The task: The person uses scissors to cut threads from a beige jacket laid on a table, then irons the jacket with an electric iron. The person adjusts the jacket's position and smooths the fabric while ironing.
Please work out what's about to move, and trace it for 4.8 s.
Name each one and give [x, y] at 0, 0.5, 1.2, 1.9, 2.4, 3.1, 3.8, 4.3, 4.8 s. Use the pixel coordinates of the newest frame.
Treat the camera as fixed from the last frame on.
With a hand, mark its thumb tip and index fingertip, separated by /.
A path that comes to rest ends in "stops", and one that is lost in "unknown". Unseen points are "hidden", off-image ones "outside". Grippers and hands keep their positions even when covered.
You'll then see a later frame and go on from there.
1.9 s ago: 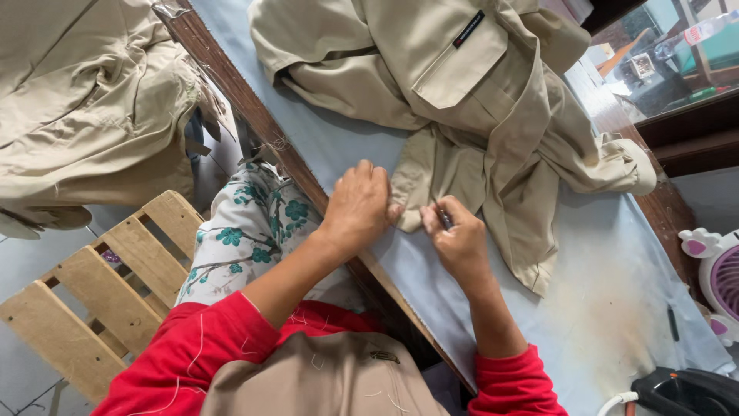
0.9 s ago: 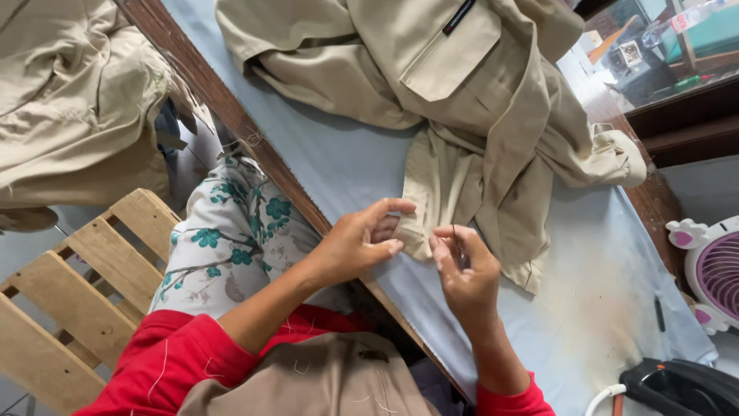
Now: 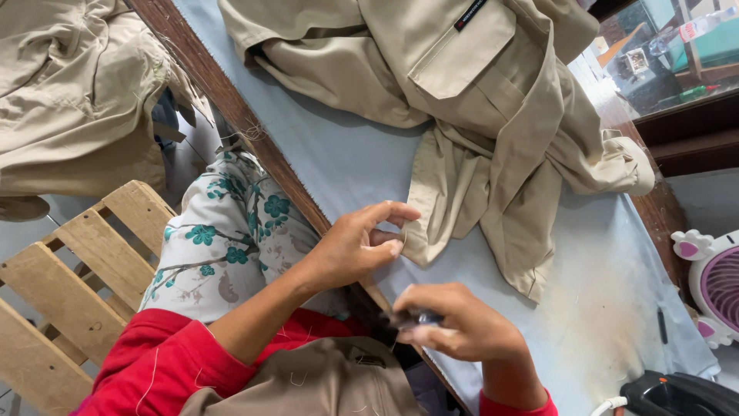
small black thread scissors: [413, 319] [419, 241] [437, 265] [435, 252] [491, 216] [490, 232] [473, 219] [465, 233] [455, 228]
left hand: [392, 244]/[418, 218] [396, 245]/[412, 211] [395, 248]/[412, 191] [414, 244]/[422, 229] [455, 208]/[463, 204] [434, 218]/[446, 205] [433, 239]/[453, 192] [430, 222]/[446, 162] [434, 222]/[456, 170]
right hand: [402, 332]/[398, 323] [423, 252]/[417, 229] [405, 265]/[404, 257] [432, 246]/[425, 233] [463, 217]/[464, 204] [459, 212]/[470, 198] [453, 219]/[451, 219] [455, 240]/[460, 241] [448, 234]/[452, 238]

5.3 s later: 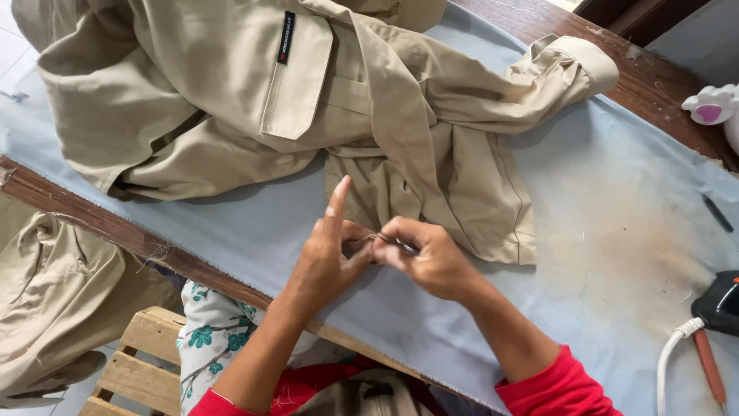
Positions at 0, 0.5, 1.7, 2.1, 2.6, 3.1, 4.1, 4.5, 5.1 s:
beige jacket: [329, 116] [330, 113] [395, 183] [379, 178] [629, 53] [388, 145] [368, 139] [385, 174] [375, 190]
small black thread scissors: [398, 243] [441, 225] hidden [476, 153] [508, 169] [540, 184] [587, 238] [609, 264] [516, 175]
left hand: [372, 248]/[344, 179] [369, 242]/[369, 234] [279, 222]/[278, 218] [234, 210]/[159, 148] outside [221, 122]/[187, 68] [255, 155]/[219, 120] [218, 155]/[202, 136] [225, 68]/[226, 101]
right hand: [372, 248]/[372, 248] [423, 237]/[409, 235] unknown

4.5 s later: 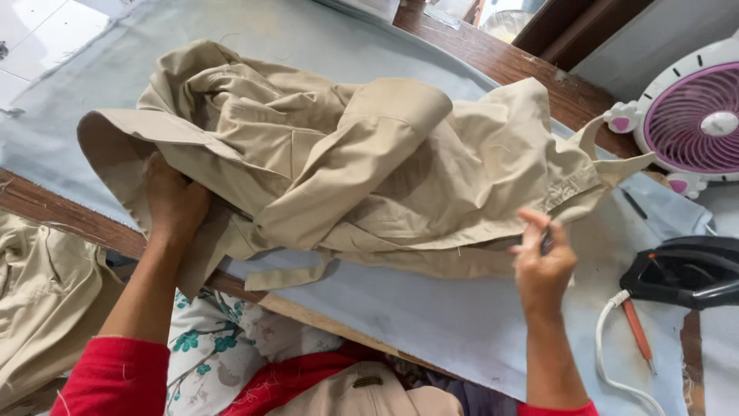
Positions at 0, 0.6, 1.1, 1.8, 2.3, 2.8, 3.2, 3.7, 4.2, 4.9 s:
beige jacket: [358, 173] [350, 182] [353, 182] [321, 141] [313, 141] [314, 145] [352, 169] [321, 172] [346, 177] [344, 176]
small black thread scissors: [545, 240] [463, 165] [475, 342] [514, 184] [546, 157] [507, 166] [471, 172] [410, 183] [459, 145] [414, 160]
left hand: [205, 161]/[188, 144] [224, 79]/[216, 110] [238, 89]/[236, 104] [34, 116]/[92, 83] [28, 101]/[96, 67] [27, 103]/[88, 69] [151, 200]/[169, 190] [305, 196]/[333, 183] [249, 112]/[244, 109] [357, 190]/[343, 147]
right hand: [528, 222]/[519, 211] [422, 181]/[424, 150] [458, 341]/[413, 342] [504, 183]/[512, 151] [544, 160]/[538, 144] [528, 172]/[511, 147] [597, 299]/[606, 284] [432, 175]/[408, 152] [453, 139]/[455, 124] [411, 172]/[410, 147]

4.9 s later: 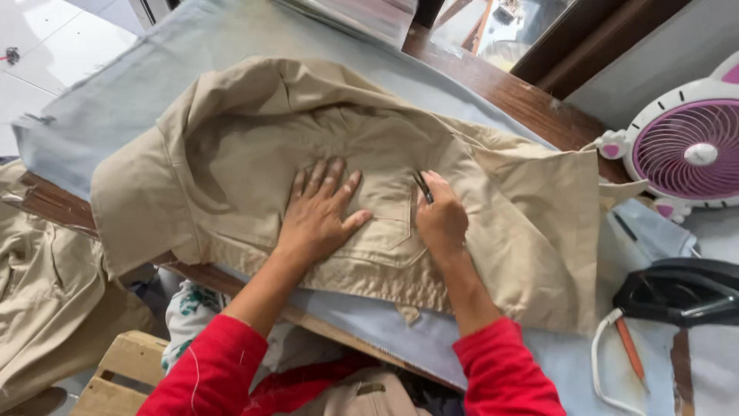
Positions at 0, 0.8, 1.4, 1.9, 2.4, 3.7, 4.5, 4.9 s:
beige jacket: [358, 202] [374, 207] [378, 203] [374, 201] [375, 202] [374, 200] [373, 203] [379, 202]
small black thread scissors: [424, 188] [537, 234] [505, 240] [429, 313] [433, 322] [450, 191] [453, 193] [467, 201]
left hand: [373, 216]/[359, 175] [368, 219]/[356, 178] [370, 219]/[358, 178] [369, 218]/[357, 177] [371, 218]/[358, 178] [386, 204]/[383, 206] [406, 177]/[401, 173] [422, 356]/[408, 357]
right hand: [421, 199]/[420, 176] [518, 240]/[514, 228] [502, 243]/[509, 241] [427, 315]/[418, 303] [430, 339]/[423, 326] [445, 180]/[423, 191] [451, 178]/[430, 185] [477, 180]/[456, 177]

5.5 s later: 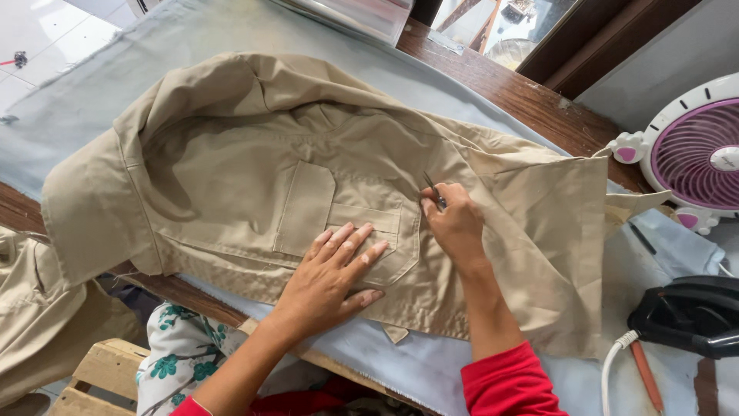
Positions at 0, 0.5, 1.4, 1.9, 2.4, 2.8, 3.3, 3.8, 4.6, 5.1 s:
beige jacket: [352, 208] [352, 207] [369, 201] [364, 202] [368, 202] [358, 202] [355, 200] [356, 203] [348, 200] [349, 202]
small black thread scissors: [435, 193] [455, 187] [455, 204] [438, 203] [459, 191] [467, 177] [430, 163] [471, 154] [465, 153] [460, 153]
left hand: [378, 298]/[384, 246] [389, 282]/[392, 244] [420, 191]/[416, 194] [420, 190]/[415, 193] [432, 296]/[424, 302] [406, 293]/[414, 247] [405, 297]/[412, 252] [413, 160]/[409, 157] [399, 141]/[397, 139] [411, 148]/[412, 149]
right hand: [426, 201]/[426, 194] [436, 193]/[437, 195] [445, 209]/[443, 208] [434, 206]/[434, 209] [455, 193]/[452, 201] [451, 181]/[449, 178] [429, 168]/[430, 167] [445, 156]/[444, 159] [442, 155]/[440, 156] [437, 157]/[437, 159]

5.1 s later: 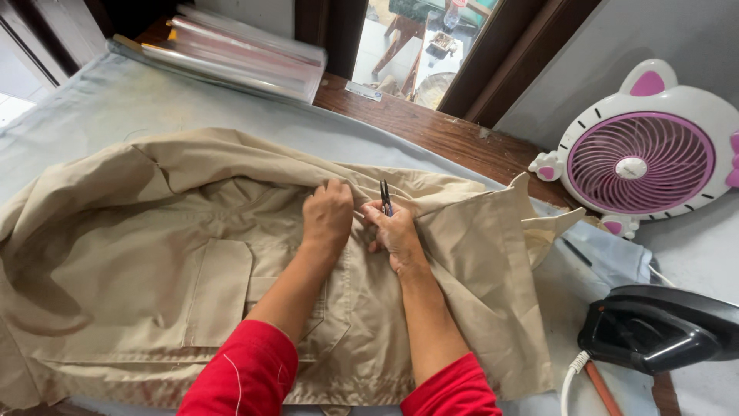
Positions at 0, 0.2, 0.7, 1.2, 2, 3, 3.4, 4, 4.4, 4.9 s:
beige jacket: [283, 266] [281, 269] [277, 262] [282, 270] [275, 273] [268, 281] [279, 266] [285, 266] [282, 268] [271, 276]
small black thread scissors: [386, 200] [383, 199] [380, 214] [381, 210] [360, 215] [394, 210] [383, 229] [363, 226] [358, 223] [371, 229]
left hand: [340, 200]/[341, 201] [341, 202]/[335, 201] [341, 197]/[335, 198] [309, 177]/[314, 179] [347, 300]/[342, 287] [280, 245]/[284, 229] [339, 226]/[337, 226] [340, 220]/[336, 218] [339, 220]/[336, 219] [351, 361]/[336, 371]
right hand: [364, 207]/[365, 209] [362, 207]/[364, 208] [379, 185]/[367, 193] [379, 193]/[370, 186] [345, 220]/[349, 211] [404, 181]/[376, 211] [369, 211]/[367, 225] [361, 232]/[365, 237] [361, 231]/[365, 241] [366, 220]/[365, 237]

